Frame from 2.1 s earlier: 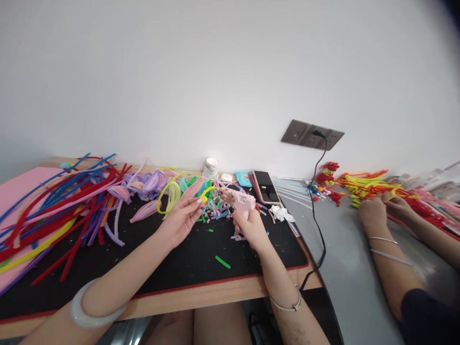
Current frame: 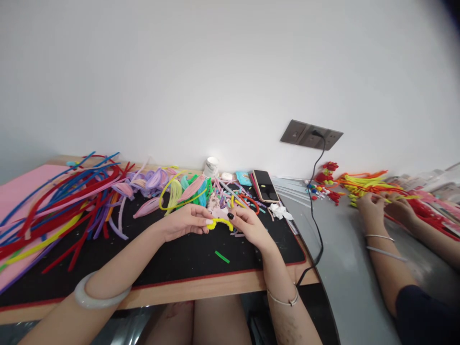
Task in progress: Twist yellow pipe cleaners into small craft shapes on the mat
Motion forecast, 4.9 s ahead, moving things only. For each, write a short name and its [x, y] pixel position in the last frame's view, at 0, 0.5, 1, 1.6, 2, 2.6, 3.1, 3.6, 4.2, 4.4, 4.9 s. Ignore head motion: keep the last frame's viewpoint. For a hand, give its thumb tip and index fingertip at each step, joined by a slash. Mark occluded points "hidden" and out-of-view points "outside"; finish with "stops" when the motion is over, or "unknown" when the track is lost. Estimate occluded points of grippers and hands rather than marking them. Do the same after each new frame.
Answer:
short yellow pipe cleaner: [220, 220] [210, 194] [215, 198] [220, 203] [219, 210] [211, 223] [200, 191] [198, 180] [212, 192] [216, 195] [201, 181]
pink hot glue gun: [221, 214] [221, 214] [221, 214] [221, 214] [221, 214] [221, 214] [221, 217] [242, 201] [241, 202] [239, 204] [243, 199]
left hand: [211, 222]/[211, 219] [203, 206]/[202, 203] [206, 212]/[204, 208] [212, 210]/[209, 208] [213, 216]/[211, 213] [201, 223]/[200, 218] [192, 200]/[189, 194] [192, 193]/[189, 187] [202, 201]/[200, 198] [207, 204]/[203, 201] [196, 193]/[192, 190]
right hand: [230, 216]/[237, 226] [261, 198]/[260, 208] [262, 199]/[261, 208] [254, 200]/[253, 208] [256, 200]/[256, 208] [253, 201]/[251, 207] [231, 225]/[228, 212] [253, 212]/[245, 209] [253, 211]/[245, 214] [248, 212]/[240, 213] [255, 208]/[247, 211]

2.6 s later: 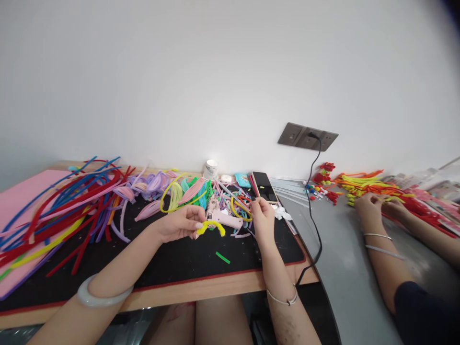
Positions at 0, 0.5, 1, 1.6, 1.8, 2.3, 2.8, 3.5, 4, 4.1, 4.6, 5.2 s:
short yellow pipe cleaner: [211, 224] [200, 193] [198, 183] [212, 195] [216, 197] [201, 184] [206, 189] [203, 181] [212, 182] [212, 182] [194, 172] [197, 174]
pink hot glue gun: [224, 218] [221, 218] [241, 202] [240, 203] [238, 205] [242, 201] [241, 196] [230, 196] [220, 199] [220, 199] [229, 199] [256, 198]
left hand: [201, 224]/[201, 220] [192, 203]/[190, 196] [192, 196]/[189, 190] [202, 203]/[200, 200] [207, 206]/[203, 203] [196, 196]/[193, 192] [202, 199]/[195, 196] [205, 202]/[205, 198] [209, 205]/[214, 194] [208, 205]/[214, 194] [196, 193]/[197, 184] [199, 196]/[200, 187]
right hand: [252, 202]/[250, 208] [231, 226]/[227, 214] [252, 213]/[244, 210] [252, 212]/[245, 215] [247, 213]/[239, 214] [254, 209]/[247, 212] [252, 207]/[246, 210] [240, 205]/[235, 212] [229, 207]/[227, 215] [229, 206]/[227, 215] [239, 207]/[235, 213] [265, 209]/[256, 210]

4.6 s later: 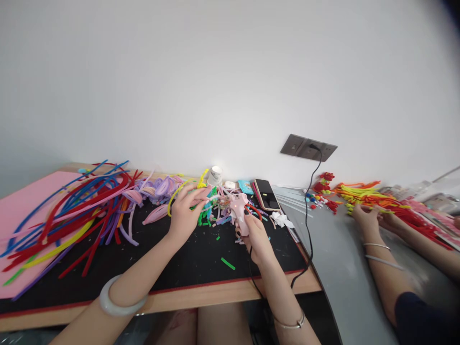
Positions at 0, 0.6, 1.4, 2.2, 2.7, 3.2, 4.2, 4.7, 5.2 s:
short yellow pipe cleaner: [203, 178] [206, 181] [210, 186] [215, 193] [227, 213] [224, 214] [223, 217] [223, 215] [221, 211]
pink hot glue gun: [237, 206] [262, 205] [295, 218] [298, 224] [298, 228] stops
left hand: [204, 199]/[206, 190] [207, 202]/[208, 193] [207, 204]/[211, 199] [211, 206]/[212, 208] [221, 221]/[214, 225] [219, 221]/[210, 225] [219, 221]/[208, 219] [219, 220]/[210, 217] [216, 216]/[216, 209]
right hand: [245, 213]/[240, 219] [270, 216]/[261, 217] [300, 230]/[300, 224] [298, 235]/[306, 229] [254, 208]/[248, 203] [234, 209]/[230, 213] [234, 218]/[235, 222] [235, 217]/[234, 219] [233, 215]/[233, 219]

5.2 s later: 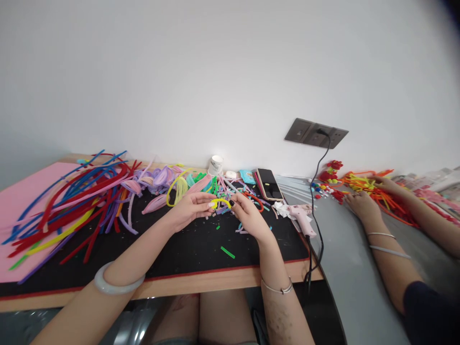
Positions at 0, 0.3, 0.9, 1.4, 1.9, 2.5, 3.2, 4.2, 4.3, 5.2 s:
right hand: [233, 204]/[233, 208] [231, 205]/[232, 208] [243, 195]/[240, 198] [231, 205]/[223, 203] [228, 205]/[223, 204] [227, 205]/[223, 204] [225, 204]/[219, 204] stops

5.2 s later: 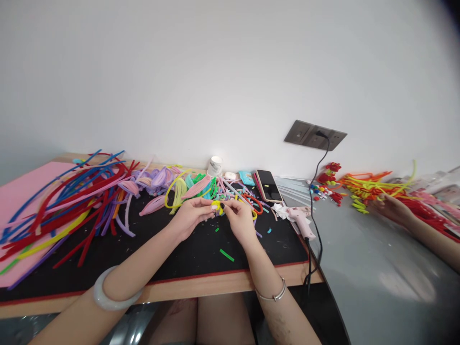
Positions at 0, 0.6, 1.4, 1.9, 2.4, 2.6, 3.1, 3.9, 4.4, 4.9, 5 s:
left hand: [217, 207]/[212, 205] [212, 206]/[210, 200] [215, 207]/[213, 202] [215, 208]/[213, 202] [215, 207]/[214, 203] [215, 206]/[215, 203] [217, 206]/[216, 204] [218, 206]/[217, 206] [218, 208]/[220, 209] [219, 212]/[218, 212] [219, 212]/[218, 213]

